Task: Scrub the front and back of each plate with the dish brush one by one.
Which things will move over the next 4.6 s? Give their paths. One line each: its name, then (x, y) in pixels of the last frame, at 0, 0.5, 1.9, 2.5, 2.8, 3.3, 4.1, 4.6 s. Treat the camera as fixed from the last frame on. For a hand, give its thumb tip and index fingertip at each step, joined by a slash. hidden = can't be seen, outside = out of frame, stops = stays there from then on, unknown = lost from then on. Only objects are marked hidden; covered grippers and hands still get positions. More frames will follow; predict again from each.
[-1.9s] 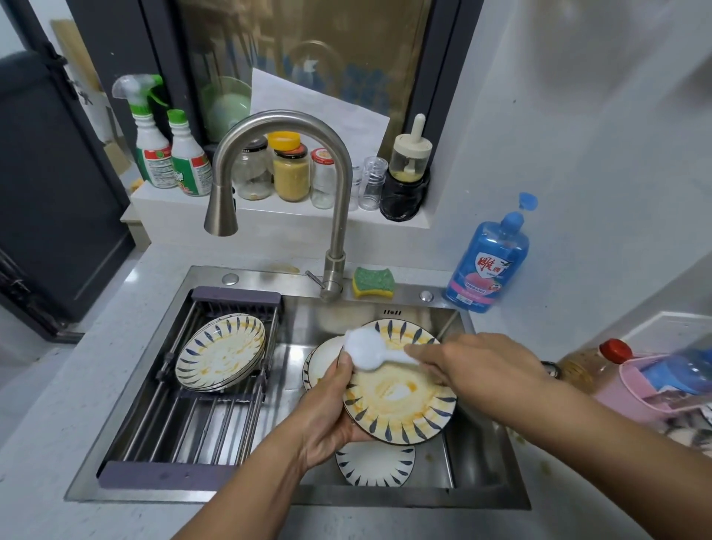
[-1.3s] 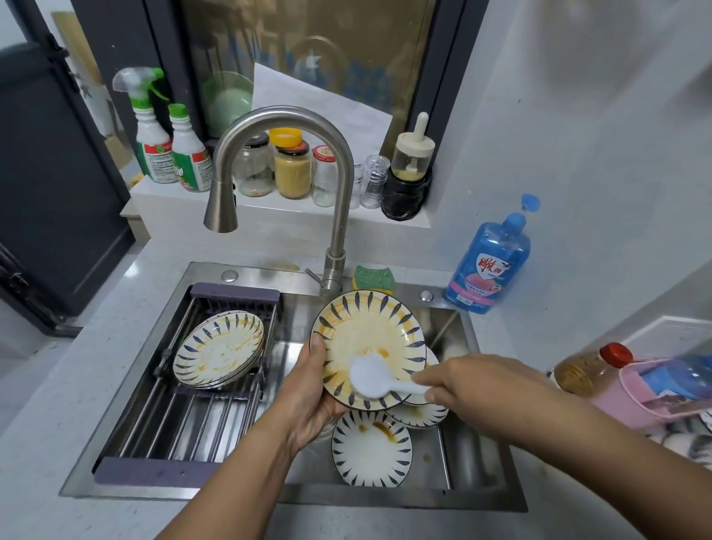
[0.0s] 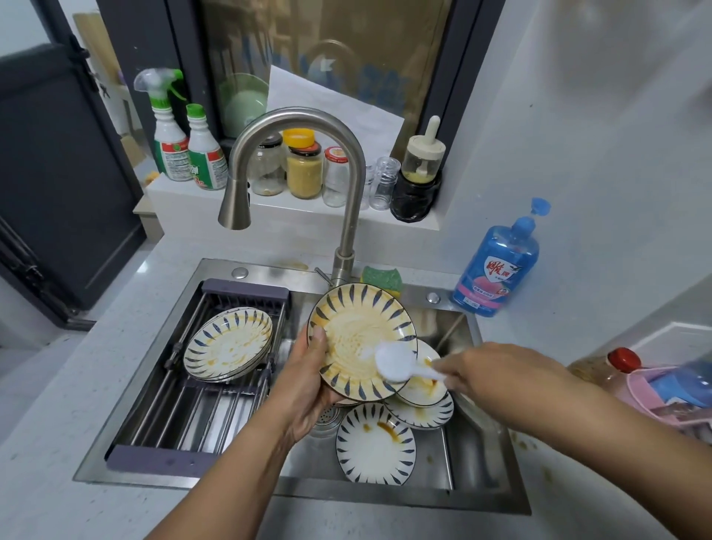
white dish brush: (423, 371) (420, 329) (386, 388) (407, 294) (426, 298) (429, 294) (414, 300) (379, 315)
plate with blue petal pattern: (362, 342) (374, 351) (369, 349) (360, 335) (364, 334) (369, 328) (355, 348) (359, 346)
left hand: (324, 329)/(329, 322) (331, 330)/(349, 327) (330, 329)/(340, 326) (310, 313)/(331, 315) (307, 310)/(342, 325) (376, 386)/(400, 325) (360, 363)/(354, 324) (358, 358)/(355, 321)
right hand: (447, 376)/(441, 373) (450, 341)/(431, 332) (407, 387)/(399, 387) (403, 305)/(404, 310) (408, 313)/(413, 324) (409, 316)/(403, 323) (434, 300)/(411, 283) (404, 317)/(381, 294)

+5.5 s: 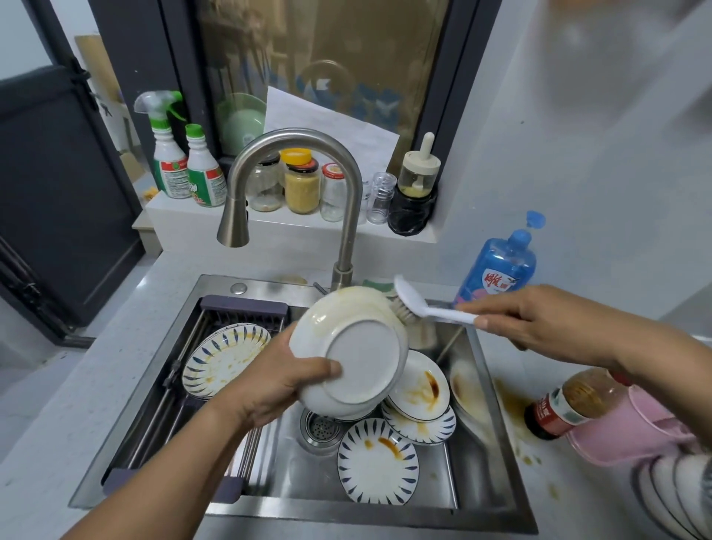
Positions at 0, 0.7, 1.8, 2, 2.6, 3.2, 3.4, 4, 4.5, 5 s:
white dish brush: (445, 315) (436, 300) (395, 309) (425, 297) (429, 322) (389, 352) (388, 355) (433, 297) (386, 333) (395, 317)
plate with blue petal pattern: (349, 352) (371, 344) (360, 350) (355, 342) (339, 325) (325, 328) (322, 331) (343, 346) (346, 341) (354, 348)
left hand: (343, 374)/(341, 326) (357, 354)/(359, 324) (354, 369)/(353, 332) (346, 365)/(346, 325) (327, 321)/(330, 313) (321, 320)/(323, 326) (318, 327)/(323, 332) (329, 357)/(334, 327) (316, 315)/(337, 316) (324, 323)/(341, 315)
right hand: (475, 319)/(449, 311) (407, 341)/(410, 306) (431, 318)/(400, 286) (460, 298)/(430, 286) (454, 337)/(430, 305) (414, 372)/(395, 330) (416, 376)/(396, 340) (462, 299)/(436, 294) (409, 341)/(387, 313) (416, 322)/(402, 303)

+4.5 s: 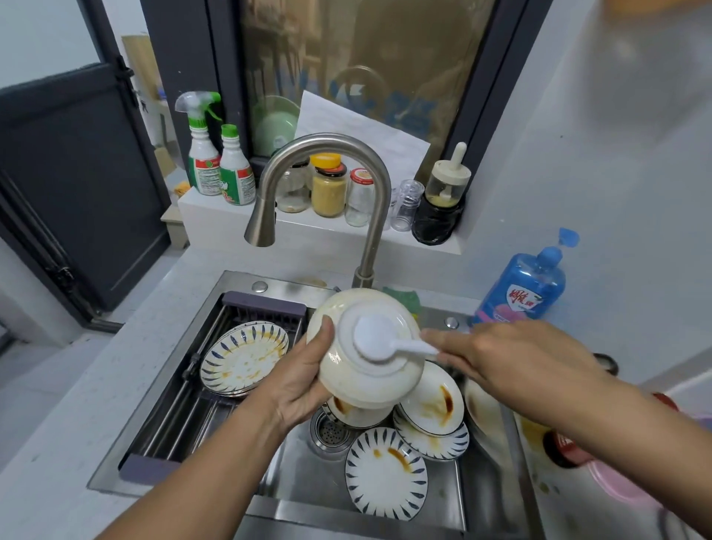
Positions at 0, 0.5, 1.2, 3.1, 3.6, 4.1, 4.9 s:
white dish brush: (409, 345) (419, 329) (438, 297) (372, 400) (369, 403) (393, 379) (422, 376)
plate with blue petal pattern: (366, 349) (373, 357) (366, 355) (296, 430) (292, 437) (288, 443) (288, 443)
left hand: (338, 320)/(358, 322) (346, 329)/(361, 322) (362, 348)/(360, 329) (314, 453)/(321, 438) unknown
right hand: (434, 355)/(411, 324) (441, 336)/(426, 315) (454, 301)/(445, 319) (384, 409)/(379, 402) (376, 421)/(374, 411) (398, 395)/(397, 390) (424, 390)/(424, 387)

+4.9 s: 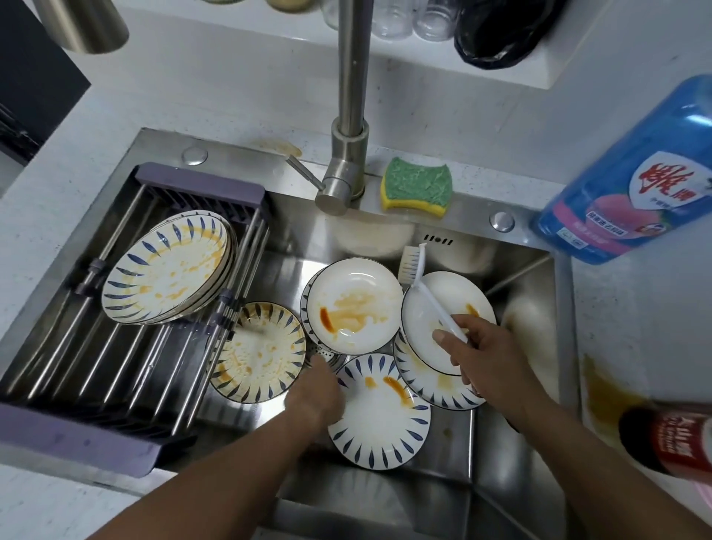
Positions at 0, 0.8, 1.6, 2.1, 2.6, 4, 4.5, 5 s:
white dish brush: (438, 308) (456, 287) (450, 299) (400, 309) (479, 370) (256, 434) (323, 494) (312, 367)
white plate with thin dark rim: (448, 320) (449, 327) (363, 306) (341, 346) (329, 327) (293, 369) (274, 351) (336, 400)
left hand: (333, 382)/(324, 368) (414, 318)/(408, 317) (309, 362)/(339, 319) (262, 426)/(307, 350) (247, 430)/(287, 324) (99, 288)/(250, 328) (123, 280)/(214, 312) (201, 308)/(292, 340)
right hand: (438, 330)/(438, 324) (454, 309)/(455, 299) (493, 309)/(474, 300) (440, 324)/(413, 286) (554, 413)/(515, 356) (342, 483)/(276, 370) outside/(355, 461) (357, 395)/(340, 326)

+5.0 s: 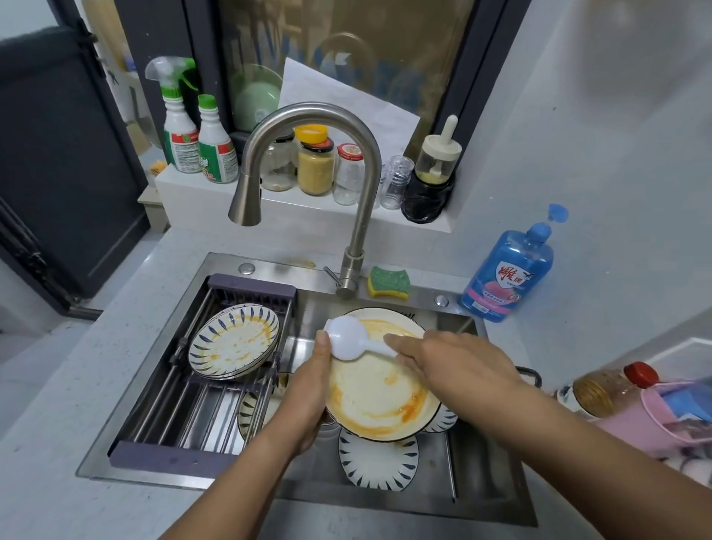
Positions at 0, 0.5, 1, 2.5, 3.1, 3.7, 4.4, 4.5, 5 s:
white dish brush: (378, 347) (406, 395) (416, 390) (382, 384) (436, 309) (410, 287) (383, 322) (409, 304) (442, 304)
white plate with thin dark rim: (382, 375) (355, 357) (352, 349) (358, 332) (369, 336) (355, 342) (353, 340) (351, 337) (345, 333)
left hand: (323, 331)/(357, 350) (299, 320)/(331, 339) (288, 315)/(324, 328) (321, 296)/(328, 330) (309, 307)/(343, 332) (366, 358)/(357, 317) (353, 352)/(346, 315) (349, 348)/(342, 309) (342, 355)/(345, 315)
right hand: (401, 349)/(385, 332) (435, 398)/(420, 393) (451, 397)/(428, 364) (408, 384)/(407, 394) (413, 332)/(423, 334) (425, 290)/(411, 291) (435, 343)/(395, 302) (447, 324)/(416, 289) (481, 314)/(444, 302)

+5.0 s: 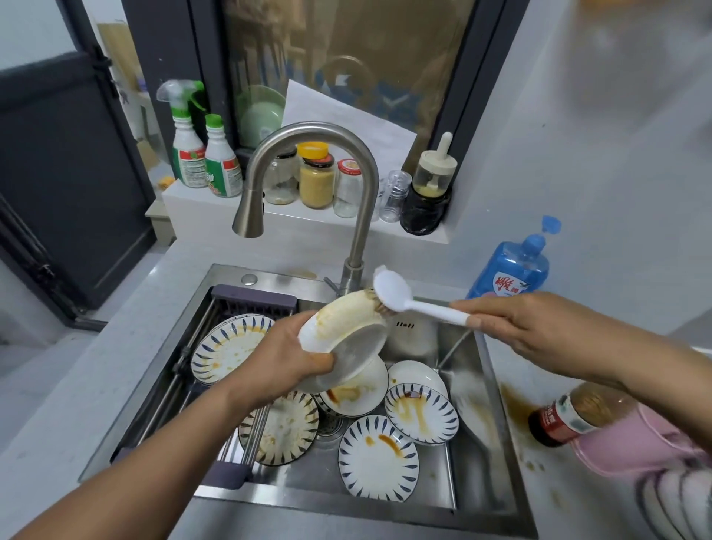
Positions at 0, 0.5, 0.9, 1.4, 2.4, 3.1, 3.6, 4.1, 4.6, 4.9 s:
white dish brush: (434, 311) (436, 320) (432, 288) (371, 290) (439, 288) (451, 298) (406, 360) (404, 359) (453, 305) (437, 298)
white plate with thin dark rim: (343, 340) (332, 336) (364, 340) (369, 354) (343, 318) (345, 312) (334, 302) (330, 305) (329, 315) (341, 333)
left hand: (339, 361)/(343, 323) (325, 357)/(315, 316) (342, 355)/(342, 317) (355, 373)/(364, 334) (334, 336)/(324, 302) (332, 324)/(327, 292) (329, 301)/(322, 308) (319, 306)/(325, 309) (308, 320)/(320, 309) (318, 323)/(330, 310)
right hand: (470, 319)/(437, 309) (469, 331)/(440, 314) (407, 325)/(415, 308) (398, 347)/(380, 293) (484, 300)/(446, 279) (494, 315)/(457, 293) (460, 391)/(416, 342) (457, 389)/(417, 347) (504, 327)/(466, 296) (487, 313)/(447, 280)

